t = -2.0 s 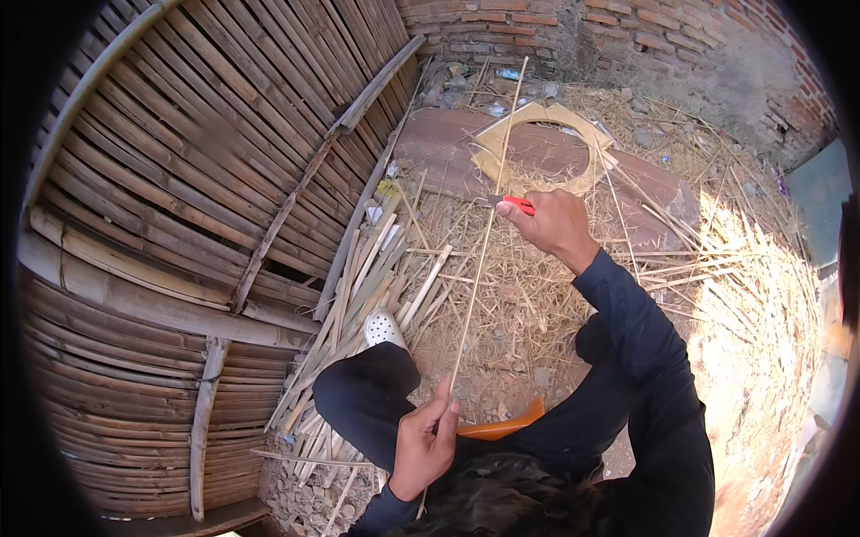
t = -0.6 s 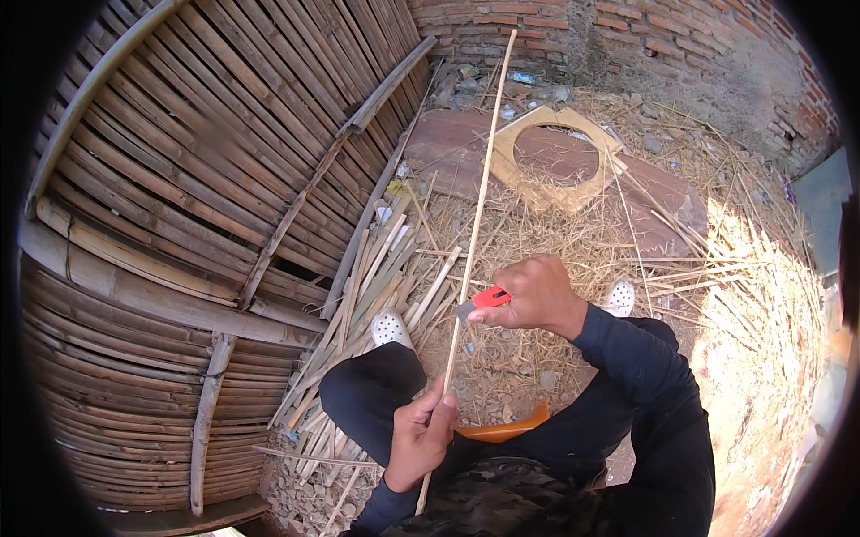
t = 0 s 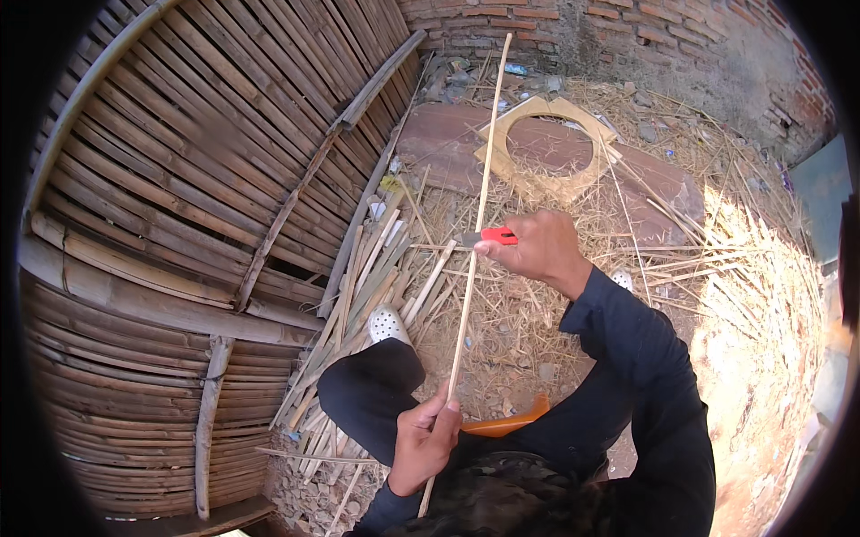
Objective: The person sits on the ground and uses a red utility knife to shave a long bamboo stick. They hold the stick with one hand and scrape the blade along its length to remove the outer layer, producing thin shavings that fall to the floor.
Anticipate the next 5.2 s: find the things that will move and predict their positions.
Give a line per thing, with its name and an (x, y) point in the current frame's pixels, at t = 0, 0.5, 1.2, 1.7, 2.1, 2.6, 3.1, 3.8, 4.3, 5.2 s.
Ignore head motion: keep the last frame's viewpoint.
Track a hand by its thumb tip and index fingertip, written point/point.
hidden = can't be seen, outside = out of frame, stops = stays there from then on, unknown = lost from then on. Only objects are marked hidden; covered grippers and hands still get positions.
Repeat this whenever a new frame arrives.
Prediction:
long bamboo stick: (472, 275) (472, 279) (513, 292) (460, 258) (475, 273) (462, 276) (475, 274) (463, 272) (474, 275) (469, 279)
red utility knife: (499, 236) (483, 309) (574, 167) (483, 320) (495, 282) (486, 295) (489, 319) (477, 322) (503, 228) (499, 248)
left hand: (454, 402)/(457, 375) (455, 403)/(451, 377) (469, 431)/(469, 403) (441, 393)/(459, 376) (448, 397)/(470, 388) (443, 394)/(465, 382) (452, 399)/(472, 388) (446, 396)/(457, 379) (452, 406)/(462, 385) (450, 406)/(460, 386)
right hand: (475, 257)/(514, 245) (466, 331)/(507, 306) (553, 157)/(579, 190) (466, 349)/(511, 314) (473, 305)/(516, 286) (468, 322)/(513, 294) (470, 340)/(509, 308) (460, 349)/(496, 315) (476, 247)/(516, 242) (470, 280)/(506, 271)

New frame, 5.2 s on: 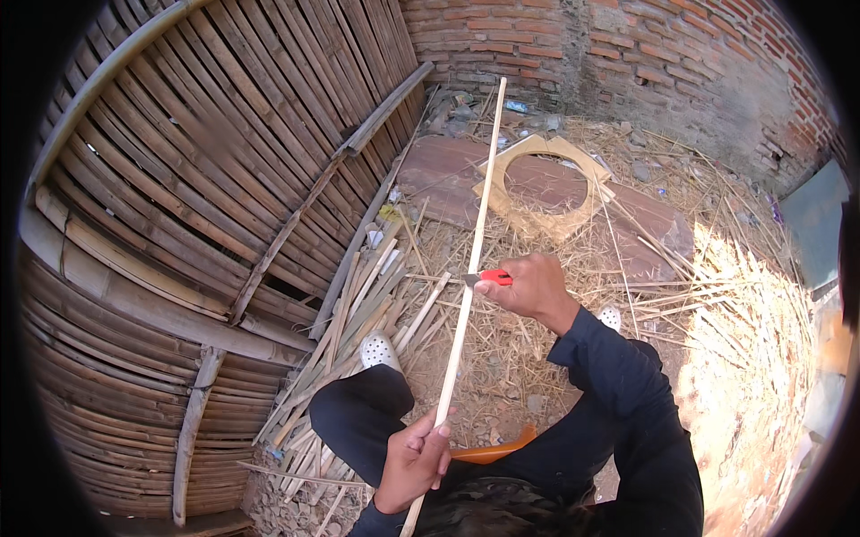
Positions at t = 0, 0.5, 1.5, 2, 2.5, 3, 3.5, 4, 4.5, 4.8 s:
long bamboo stick: (466, 306) (464, 298) (467, 294) (481, 303) (503, 310) (503, 311) (476, 299) (483, 307) (479, 309) (462, 292)
red utility knife: (496, 278) (476, 340) (479, 347) (512, 262) (566, 217) (533, 242) (494, 342) (507, 285) (505, 271) (478, 327)
left hand: (444, 425)/(454, 407) (445, 419)/(455, 405) (448, 423)/(455, 403) (456, 430)/(461, 407) (465, 444)/(473, 423) (471, 401)/(486, 401) (463, 364)/(477, 370) (469, 380)/(481, 385) (468, 391)/(480, 392) (454, 370)/(467, 372)
right hand: (468, 307)/(501, 300) (459, 348)/(491, 326) (460, 372)/(499, 341) (489, 278)/(526, 277) (544, 208)/(566, 241) (509, 246)/(520, 271) (477, 356)/(514, 337) (481, 315)/(519, 306) (481, 285)/(517, 283) (460, 349)/(499, 324)

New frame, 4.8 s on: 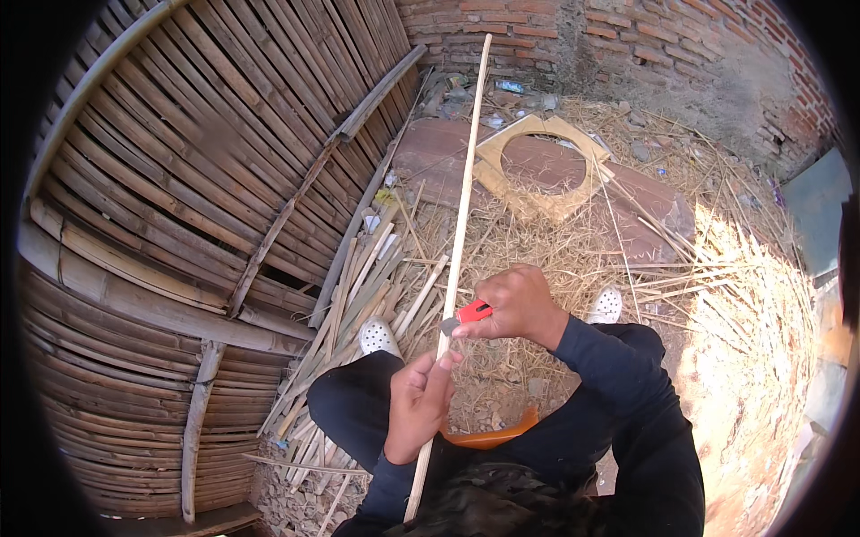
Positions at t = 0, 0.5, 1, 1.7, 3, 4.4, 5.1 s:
long bamboo stick: (454, 277) (457, 281) (461, 282) (456, 288) (472, 314) (421, 261) (404, 248)
red utility knife: (473, 311) (483, 296) (489, 278) (589, 183) (505, 238) (548, 214) (554, 219)
left hand: (448, 358)/(462, 358) (447, 362)/(464, 367) (450, 368)/(467, 369) (438, 402)/(455, 405) (465, 381)/(476, 379) (423, 347)/(439, 347) (473, 220)/(488, 214)
right hand: (455, 335)/(495, 308) (461, 320)/(496, 299) (467, 299)/(509, 281) (572, 169)/(589, 206) (475, 260)/(511, 265) (527, 208)/(553, 235) (534, 201)/(518, 228)

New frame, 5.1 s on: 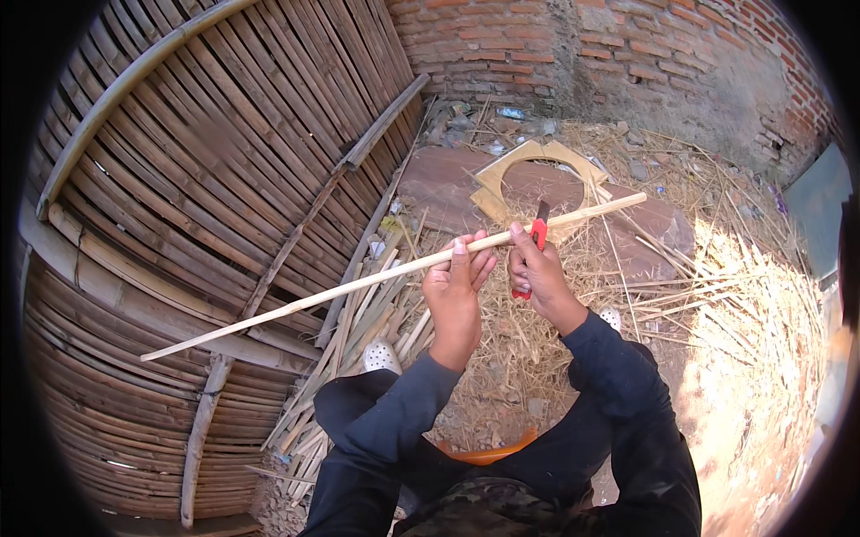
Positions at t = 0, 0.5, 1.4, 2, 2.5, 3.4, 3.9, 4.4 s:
long bamboo stick: (396, 271) (475, 282) (467, 290) (457, 279) (453, 284) (506, 328) (475, 324) (477, 326)
red utility knife: (536, 242) (595, 202) (561, 196) (476, 288) (491, 259) (568, 199) (544, 192) (552, 202)
left hand: (458, 245)/(473, 239) (431, 318)/(422, 291) (469, 307)/(475, 297) (454, 319)/(457, 299) (443, 326)/(444, 305) (464, 440)/(463, 416) (439, 430)/(443, 412) (445, 421)/(451, 407)
right hand: (516, 225)/(503, 251) (581, 183)/(567, 206) (549, 191)/(548, 220) (457, 302)/(488, 294) (466, 273)/(502, 269) (553, 204)/(577, 206) (528, 194)/(557, 199) (538, 194)/(559, 217)

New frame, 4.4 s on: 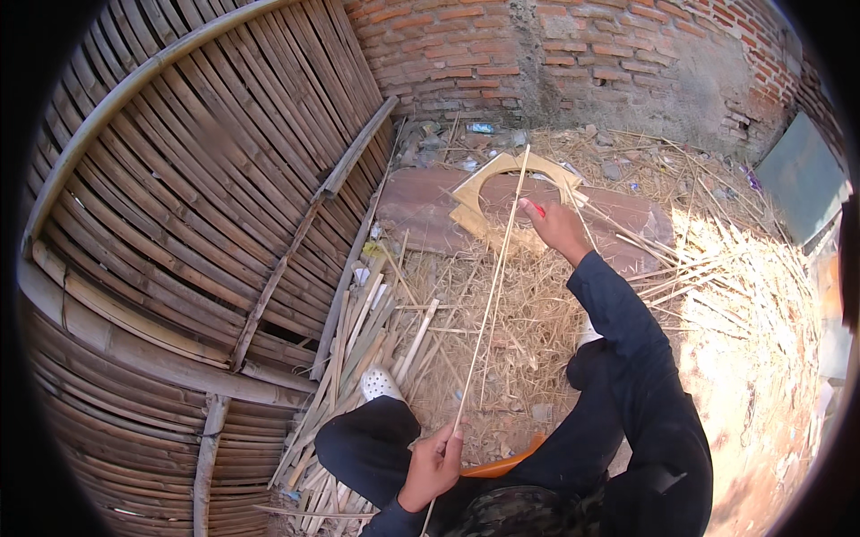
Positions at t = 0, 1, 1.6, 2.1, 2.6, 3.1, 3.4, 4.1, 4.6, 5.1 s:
long bamboo stick: (480, 338) (420, 327) (450, 314) (454, 318) (456, 312) (458, 304) (460, 305) (479, 330) (508, 356) (439, 337)
red utility knife: (537, 209) (583, 221) (473, 308) (478, 288) (472, 324) (476, 316) (491, 275) (509, 231) (589, 178) (582, 243)
left hand: (460, 435)/(464, 421) (422, 361)/(439, 356) (455, 333)/(464, 326) (454, 346)/(457, 329) (458, 350)/(466, 335) (457, 352)/(464, 330) (458, 370)/(461, 350) (469, 459)/(477, 448) (454, 500)/(463, 490) (420, 473)/(436, 460)
right hand: (523, 203)/(545, 223) (575, 221)/(591, 241) (457, 323)/(486, 310) (460, 302)/(491, 296) (454, 337)/(486, 325) (458, 326)/(492, 310) (473, 291)/(506, 280) (494, 242)/(525, 240) (580, 173)/(597, 194) (574, 247)/(593, 248)

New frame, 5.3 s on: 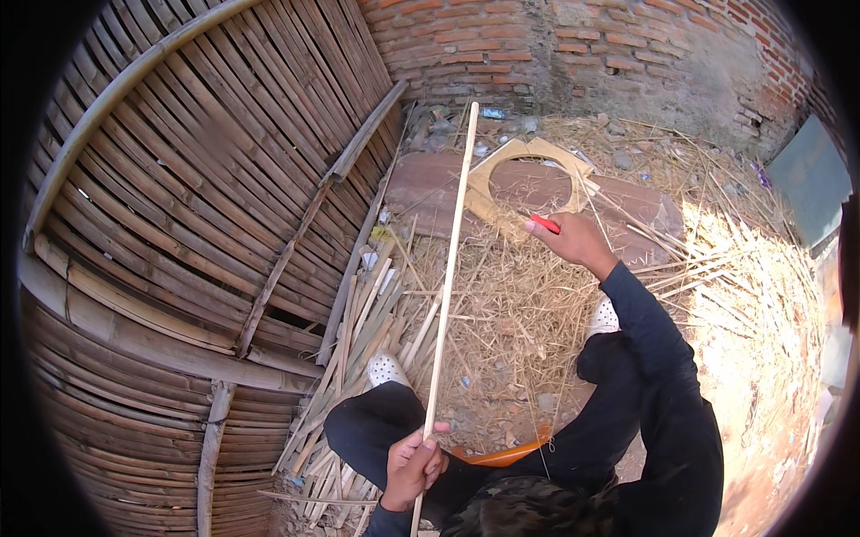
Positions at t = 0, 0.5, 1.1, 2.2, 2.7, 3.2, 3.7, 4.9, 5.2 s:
long bamboo stick: (443, 318) (458, 314) (464, 309) (491, 335) (461, 309) (474, 318) (499, 323) (471, 313) (493, 315)
red utility knife: (544, 224) (483, 309) (484, 318) (617, 193) (479, 344) (500, 255) (523, 222) (574, 208) (541, 221)
left hand: (430, 437)/(448, 423) (460, 377)/(467, 370) (466, 385)/(467, 375) (448, 478)/(455, 475) (460, 391)/(465, 374) (472, 416)/(473, 398) (490, 464)/(494, 461) (450, 464)/(458, 451) (459, 473)/(465, 460)
right hand: (528, 230)/(554, 241) (465, 340)/(497, 322) (467, 340)/(492, 313) (607, 177)/(618, 208) (469, 356)/(499, 334) (482, 267)/(507, 265) (503, 231)/(532, 234) (559, 204)/(578, 220) (528, 230)/(550, 230)

